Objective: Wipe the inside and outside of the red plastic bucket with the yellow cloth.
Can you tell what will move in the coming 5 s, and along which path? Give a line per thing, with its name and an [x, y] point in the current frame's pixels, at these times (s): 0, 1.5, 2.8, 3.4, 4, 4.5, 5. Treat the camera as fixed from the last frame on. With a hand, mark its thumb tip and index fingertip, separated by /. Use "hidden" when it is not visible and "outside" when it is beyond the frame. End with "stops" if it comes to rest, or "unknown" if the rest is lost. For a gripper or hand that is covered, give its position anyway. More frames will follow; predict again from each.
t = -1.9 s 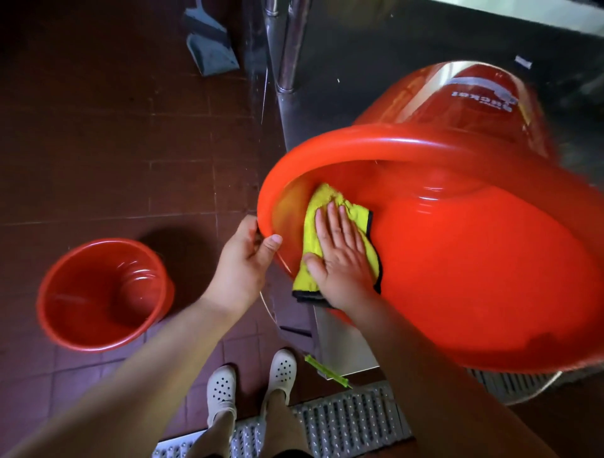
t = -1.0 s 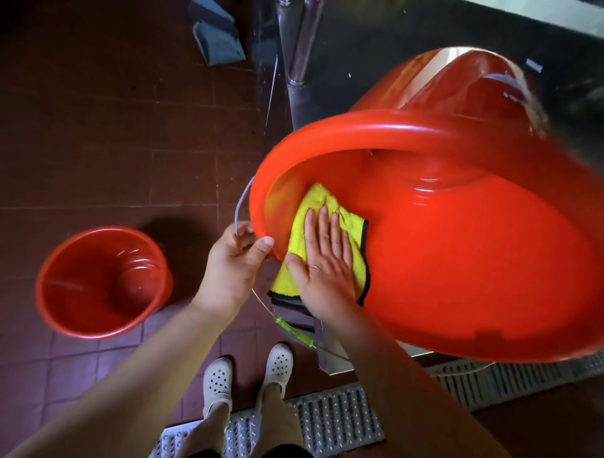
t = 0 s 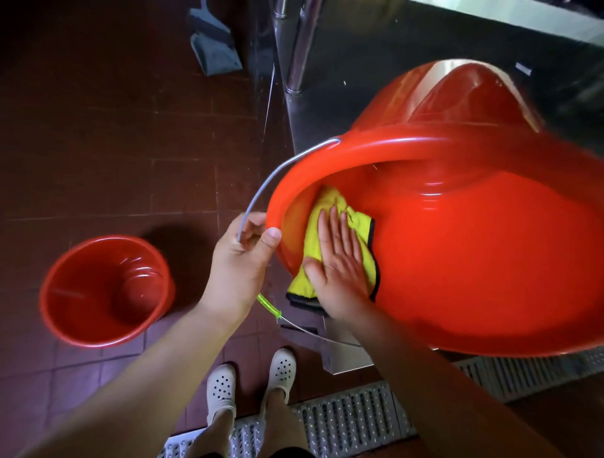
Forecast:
large red plastic bucket with wire handle: [448, 208] [443, 197] [428, 200] [418, 219] [419, 208] [421, 184] [415, 193]
yellow cloth with dark trim: [335, 250] [374, 209] [375, 204] [351, 229] [332, 246] [371, 209] [340, 239]
left hand: [279, 230]/[275, 218] [295, 193]/[281, 177] [272, 241]/[256, 228] [258, 229]/[240, 225] [287, 223]/[266, 190] [278, 188]/[259, 158] [279, 232]/[278, 222]
right hand: [305, 260]/[322, 213] [345, 207]/[355, 178] [344, 200]/[357, 174] [324, 232]/[328, 195] [301, 252]/[317, 211] [341, 208]/[348, 176] [307, 246]/[319, 205]

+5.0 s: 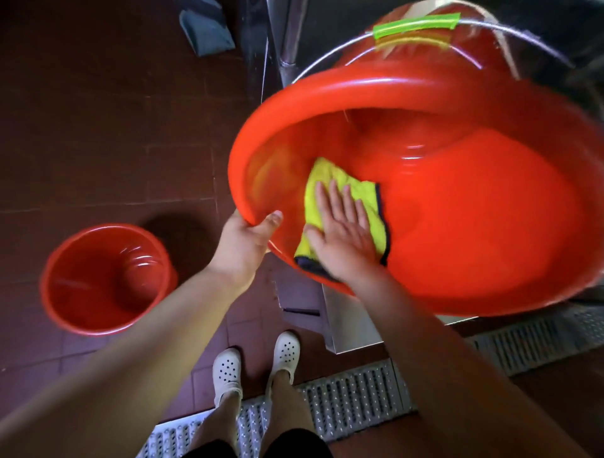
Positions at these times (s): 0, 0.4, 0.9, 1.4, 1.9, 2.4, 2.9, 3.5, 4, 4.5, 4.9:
large red plastic bucket with wire handle: [420, 165] [432, 162] [441, 174] [456, 183] [453, 189] [470, 198] [535, 172] [518, 230] [532, 193] [553, 103] [481, 79]
yellow cloth with dark trim: [342, 217] [354, 206] [375, 188] [355, 217] [387, 193] [371, 230] [419, 212] [458, 158] [461, 154] [460, 120] [424, 94]
left hand: [278, 211]/[276, 201] [276, 178]/[271, 169] [286, 219]/[278, 213] [285, 191]/[276, 183] [295, 231]/[290, 222] [301, 216]/[299, 208] [303, 177]/[292, 184] [322, 98]/[301, 125] [397, 29]/outside outside outside
right hand: [307, 226]/[319, 183] [323, 212]/[330, 172] [346, 182]/[363, 153] [328, 227]/[333, 183] [358, 185]/[378, 158] [338, 239]/[348, 197] [396, 206]/[382, 184] [424, 146]/[396, 115] [427, 147]/[407, 139] [440, 87]/[419, 81] [416, 84]/[392, 84]

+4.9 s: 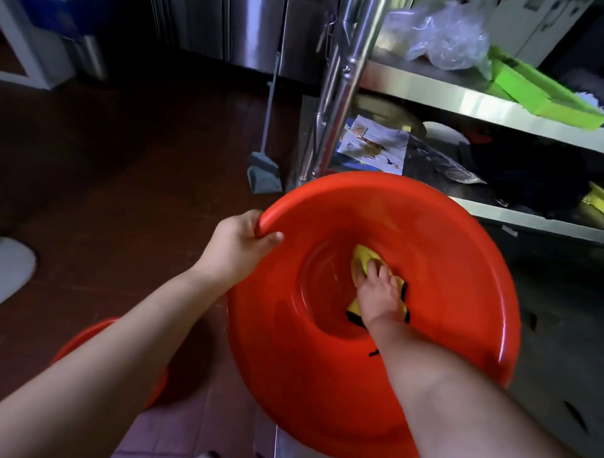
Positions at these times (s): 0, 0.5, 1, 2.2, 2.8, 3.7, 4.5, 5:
large red plastic bucket with wire handle: [368, 312] [367, 305] [409, 334] [410, 327] [414, 337] [427, 344] [419, 338] [417, 333]
yellow cloth with dark trim: [376, 285] [345, 300] [406, 312] [411, 294] [406, 316] [380, 311] [391, 322] [366, 307]
left hand: [281, 231]/[276, 228] [259, 248]/[253, 254] [292, 287]/[288, 287] [288, 292]/[283, 294] [291, 288]/[286, 292] [304, 288]/[299, 289] [297, 291]/[293, 296] [294, 293]/[289, 294]
right hand: [365, 281]/[357, 271] [333, 314]/[313, 290] [399, 317]/[386, 293] [393, 300]/[403, 272] [384, 335]/[392, 296] [349, 328]/[353, 296] [371, 323]/[418, 328] [351, 313]/[363, 318]

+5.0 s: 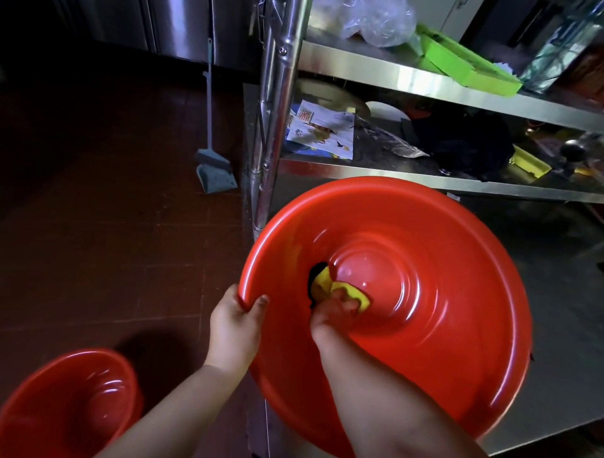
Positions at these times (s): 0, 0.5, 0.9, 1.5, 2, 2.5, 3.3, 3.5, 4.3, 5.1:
large red plastic bucket with wire handle: [387, 307] [380, 295] [384, 309] [387, 319] [398, 334] [360, 336] [370, 332] [372, 333] [374, 311] [335, 302]
yellow cloth with dark trim: [337, 290] [325, 286] [357, 217] [311, 208] [405, 201] [327, 194] [321, 196] [334, 190] [345, 175] [407, 209]
left hand: [263, 290]/[258, 293] [265, 282]/[262, 289] [275, 268]/[271, 272] [278, 279]/[270, 288] [291, 290]/[277, 303] [282, 244]/[282, 238] [288, 248]/[287, 232] [289, 242]/[290, 239] [286, 236]/[300, 220] [250, 250]/[228, 211]
right hand: [324, 298]/[336, 300] [328, 287]/[336, 270] [395, 239]/[367, 204] [311, 238]/[305, 192] [390, 216]/[412, 177] [328, 220]/[334, 173] [335, 224]/[325, 179] [354, 209]/[334, 172] [343, 209]/[350, 160] [400, 208]/[422, 171]

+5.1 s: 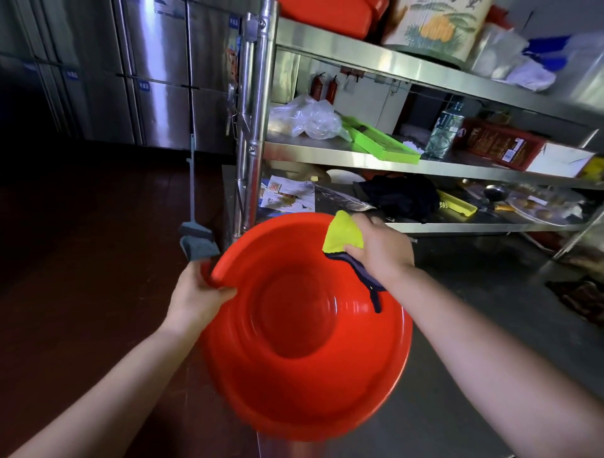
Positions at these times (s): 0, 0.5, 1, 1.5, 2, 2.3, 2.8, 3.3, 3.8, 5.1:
large red plastic bucket with wire handle: [305, 323] [294, 307] [287, 299] [341, 335] [387, 362] [411, 390] [367, 422] [350, 423] [349, 423] [354, 428]
yellow cloth with dark trim: [349, 246] [358, 257] [383, 304] [442, 296] [467, 327] [504, 323] [482, 342] [373, 366] [356, 342] [392, 409]
left hand: [235, 289]/[216, 261] [224, 267]/[223, 265] [221, 275]/[217, 279] [275, 304]/[273, 309] [394, 431]/[356, 376] [436, 376]/[376, 340] [359, 302]/[330, 290] [326, 289]/[329, 302] [330, 288]/[328, 302] [332, 286]/[321, 294]
right hand: [344, 246]/[354, 218] [355, 256]/[368, 231] [383, 306]/[398, 282] [448, 298]/[459, 273] [470, 330]/[479, 302] [507, 335]/[518, 305] [484, 355]/[491, 318] [366, 409]/[346, 361] [340, 381]/[336, 348] [370, 375]/[376, 333]

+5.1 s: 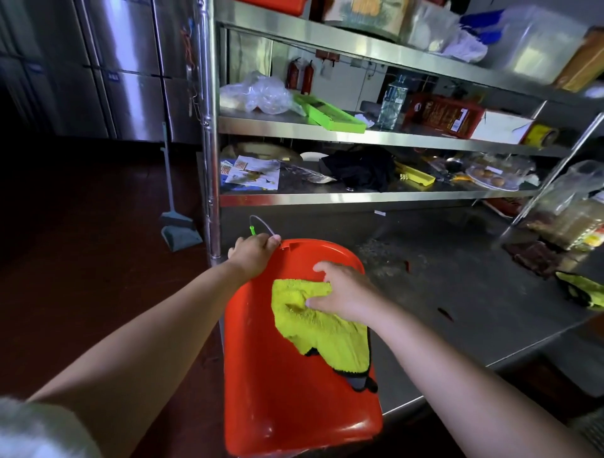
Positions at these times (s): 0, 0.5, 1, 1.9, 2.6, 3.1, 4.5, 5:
large red plastic bucket with wire handle: [297, 349] [300, 347] [298, 349] [298, 347] [296, 337] [290, 332] [291, 336] [276, 328]
yellow cloth with dark trim: [323, 326] [366, 269] [316, 313] [310, 312] [307, 309] [311, 368] [308, 275] [301, 365]
left hand: [276, 235]/[270, 245] [279, 233]/[272, 242] [274, 235]/[269, 242] [273, 236]/[271, 241] [279, 239]/[277, 244] [270, 236]/[268, 245] [272, 231]/[276, 233] [238, 236]/[245, 239]
right hand: [303, 300]/[313, 271] [350, 230]/[374, 225] [289, 275]/[304, 283] [264, 317]/[269, 310] [266, 336]/[257, 294] [279, 412]/[256, 372] [280, 284]/[268, 261] [267, 402]/[249, 372]

